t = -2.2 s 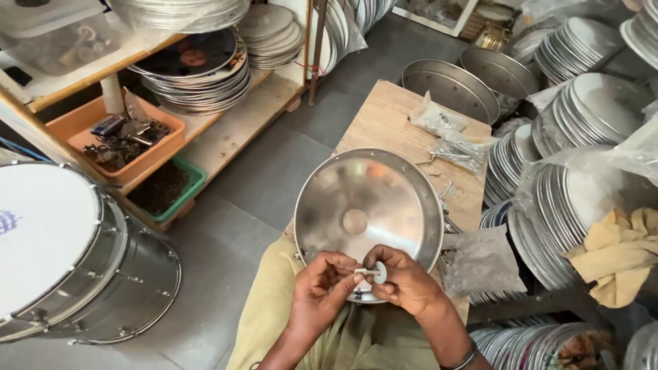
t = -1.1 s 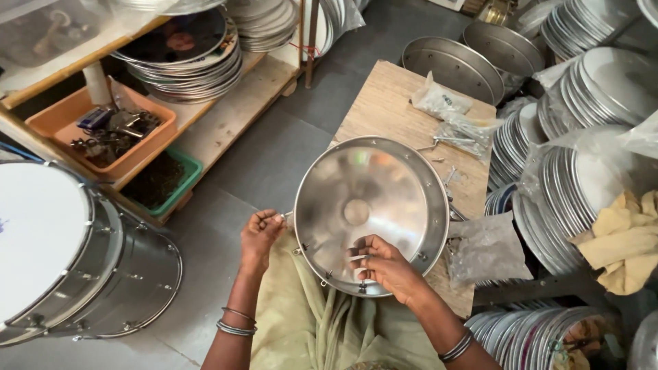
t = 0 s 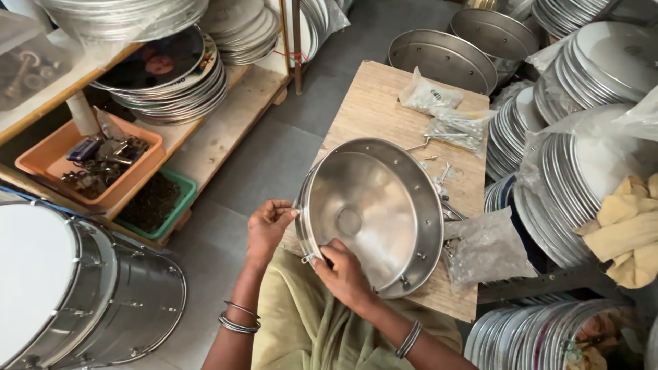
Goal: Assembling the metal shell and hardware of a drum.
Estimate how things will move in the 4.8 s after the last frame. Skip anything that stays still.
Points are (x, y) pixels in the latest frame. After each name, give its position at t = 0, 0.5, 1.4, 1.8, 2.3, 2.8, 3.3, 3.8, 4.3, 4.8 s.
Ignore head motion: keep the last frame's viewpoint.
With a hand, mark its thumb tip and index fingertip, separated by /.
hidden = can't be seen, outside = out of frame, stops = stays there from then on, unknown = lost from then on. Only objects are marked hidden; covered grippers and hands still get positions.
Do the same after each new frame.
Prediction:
shiny steel drum shell: (370, 218) (354, 214) (349, 216) (346, 217) (342, 216) (338, 213) (345, 216) stops
small chrome drum lug: (295, 210) (309, 196) (346, 160) (340, 156) (330, 152) (333, 151) (340, 157) (339, 161) stops
left hand: (294, 211)/(290, 204) (342, 155)/(335, 144) (350, 161)/(343, 149) (346, 167)/(345, 146) (335, 156)/(339, 148) (341, 161)/(339, 146) (344, 167)/(343, 152) (345, 169)/(343, 154) (345, 171)/(342, 156) (345, 173)/(344, 159)
right hand: (314, 260)/(319, 259) (369, 233)/(358, 224) (368, 230)/(357, 214) (362, 226)/(350, 212) (362, 227)/(347, 212) (360, 191)/(343, 191) (353, 173)/(338, 174) (380, 201)/(360, 187) (380, 195)/(352, 187) (352, 184)/(337, 190)

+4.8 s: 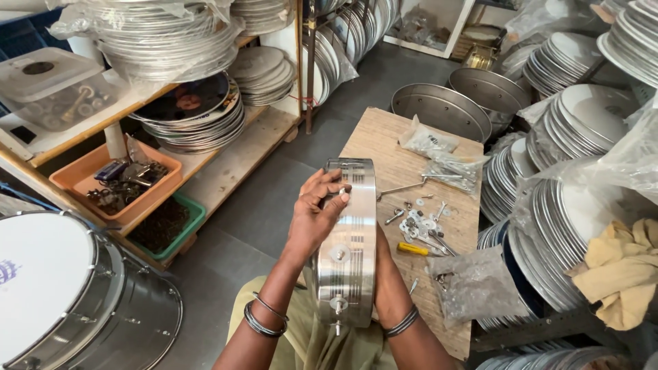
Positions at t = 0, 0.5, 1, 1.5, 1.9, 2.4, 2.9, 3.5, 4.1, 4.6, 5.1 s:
right hand: (354, 212)/(340, 217) (357, 221)/(333, 224) (351, 212)/(333, 207) (353, 207)/(331, 202) (352, 207)/(335, 196) (356, 201)/(339, 190) (352, 212)/(336, 201) (353, 216)/(334, 215) (358, 222)/(340, 219) (356, 208)/(336, 202) (357, 211)/(338, 208)

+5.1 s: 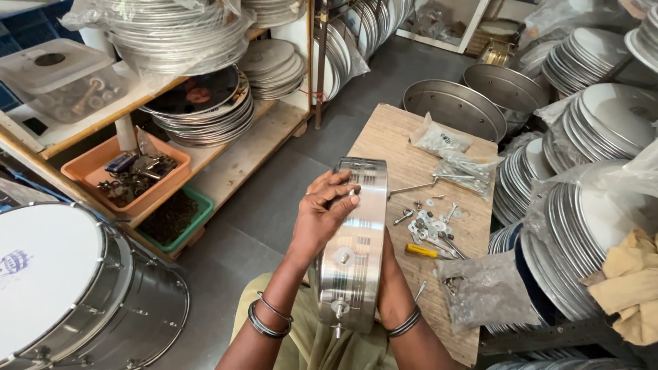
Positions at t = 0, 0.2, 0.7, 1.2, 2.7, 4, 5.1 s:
shiny steel drum shell: (352, 245) (355, 246) (353, 246) (347, 245) (351, 245) (350, 247) (348, 210)
left hand: (358, 202)/(356, 188) (361, 202)/(359, 185) (360, 202)/(360, 191) (351, 198)/(350, 188) (355, 203)/(357, 192) (354, 209)/(353, 197) (339, 254)/(338, 231)
right hand: (367, 211)/(347, 207) (367, 208)/(346, 201) (365, 194)/(340, 184) (358, 208)/(343, 199) (366, 207)/(347, 196) (358, 239)/(336, 241) (373, 213)/(367, 175)

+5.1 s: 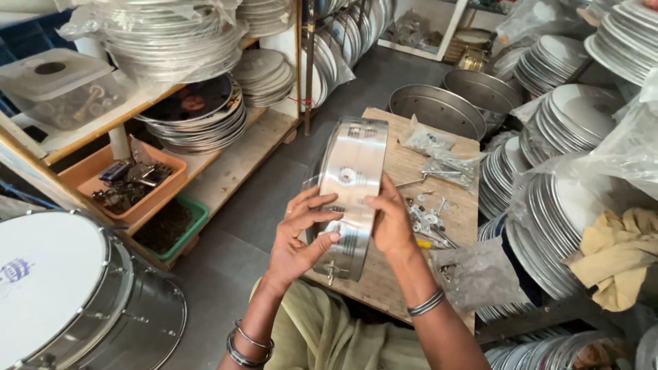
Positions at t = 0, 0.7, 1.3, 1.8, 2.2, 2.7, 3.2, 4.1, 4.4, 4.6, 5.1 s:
shiny steel drum shell: (347, 198) (347, 206) (355, 192) (357, 186) (361, 190) (362, 196) (359, 201) (360, 205) (353, 207) stops
small chrome drum lug: hidden (348, 156) hidden hidden hidden hidden hidden (361, 160) (359, 158) (356, 156) (347, 150)
small chrome drum lug: hidden hidden hidden hidden hidden hidden (442, 284) (409, 195) (372, 175) (367, 174) (364, 171)
yellow-handled screwdriver: (430, 245) (430, 245) (430, 245) (422, 248) (417, 251) (414, 256) stops
metal pliers: (442, 238) (442, 238) (442, 238) (420, 246) (405, 252) (402, 255) (402, 255) (402, 255) hidden hidden hidden
left hand: (341, 237)/(339, 216) (364, 176)/(360, 154) (361, 161)/(357, 142) (360, 159)/(356, 140) (368, 163)/(364, 143) (372, 166)/(369, 145) (366, 169)/(363, 149) (346, 154)/(361, 146) (360, 172)/(358, 169) (356, 173)/(356, 172) (356, 162)/(354, 163)
right hand: (369, 201)/(362, 168) (378, 236)/(356, 232) (445, 246)/(444, 239) (382, 257)/(390, 243) (393, 273)/(392, 263) (436, 278)/(440, 276) (448, 289)/(444, 277) (405, 203)/(410, 188) (366, 178)/(373, 167) (364, 181)/(370, 168) (364, 179)/(367, 164)

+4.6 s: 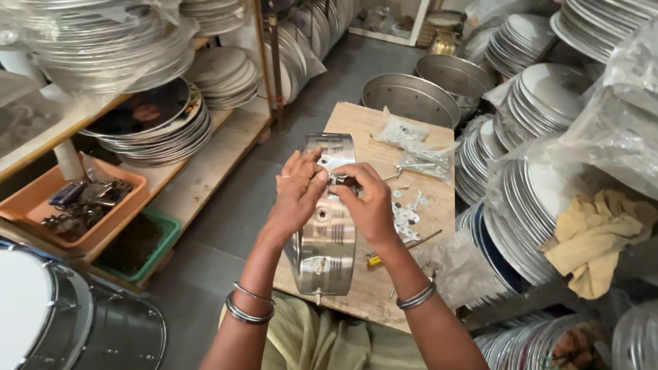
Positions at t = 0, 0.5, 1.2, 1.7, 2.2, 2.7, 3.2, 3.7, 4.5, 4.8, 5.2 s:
shiny steel drum shell: (326, 216) (323, 216) (307, 210) (310, 205) (314, 203) (318, 201) stops
small chrome drum lug: (324, 159) (313, 155) (296, 147) (296, 143) (303, 140) (313, 140) stops
small chrome drum lug: (336, 179) (334, 175) (347, 173) (351, 177) (356, 177) (361, 181) (359, 184) stops
left hand: (325, 178)/(326, 176) (324, 165)/(324, 166) (347, 169)/(344, 164) (352, 169)/(345, 168) (358, 171)/(353, 168) (365, 172)/(359, 171) (365, 175)/(358, 172) (367, 176)/(360, 174) stops
right hand: (332, 188)/(338, 172) (333, 184)/(335, 167) (355, 177)/(354, 171) (367, 172)/(354, 168) (364, 190)/(366, 173) (366, 196)/(371, 180) (361, 198)/(368, 185) (369, 190)/(360, 182) (375, 189)/(361, 179) (379, 188)/(361, 181) (370, 196)/(363, 185)

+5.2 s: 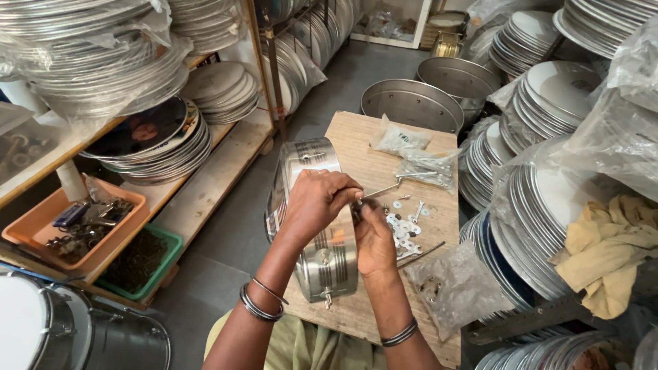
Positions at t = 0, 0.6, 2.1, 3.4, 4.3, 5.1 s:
shiny steel drum shell: (313, 219) (313, 219) (311, 221) (321, 224) (329, 212) (329, 229)
small chrome drum lug: (359, 201) (361, 204) (361, 205) (329, 180) (337, 178) (345, 191)
left hand: (363, 192)/(357, 192) (365, 196)/(358, 192) (363, 198)/(356, 195) (327, 167)/(327, 164) (335, 169)/(334, 167) (345, 179)/(342, 175)
right hand: (368, 209)/(361, 197) (374, 207)/(360, 198) (369, 216)/(372, 212) (345, 264)/(339, 269) (401, 236)/(403, 236) (373, 197)/(372, 197)

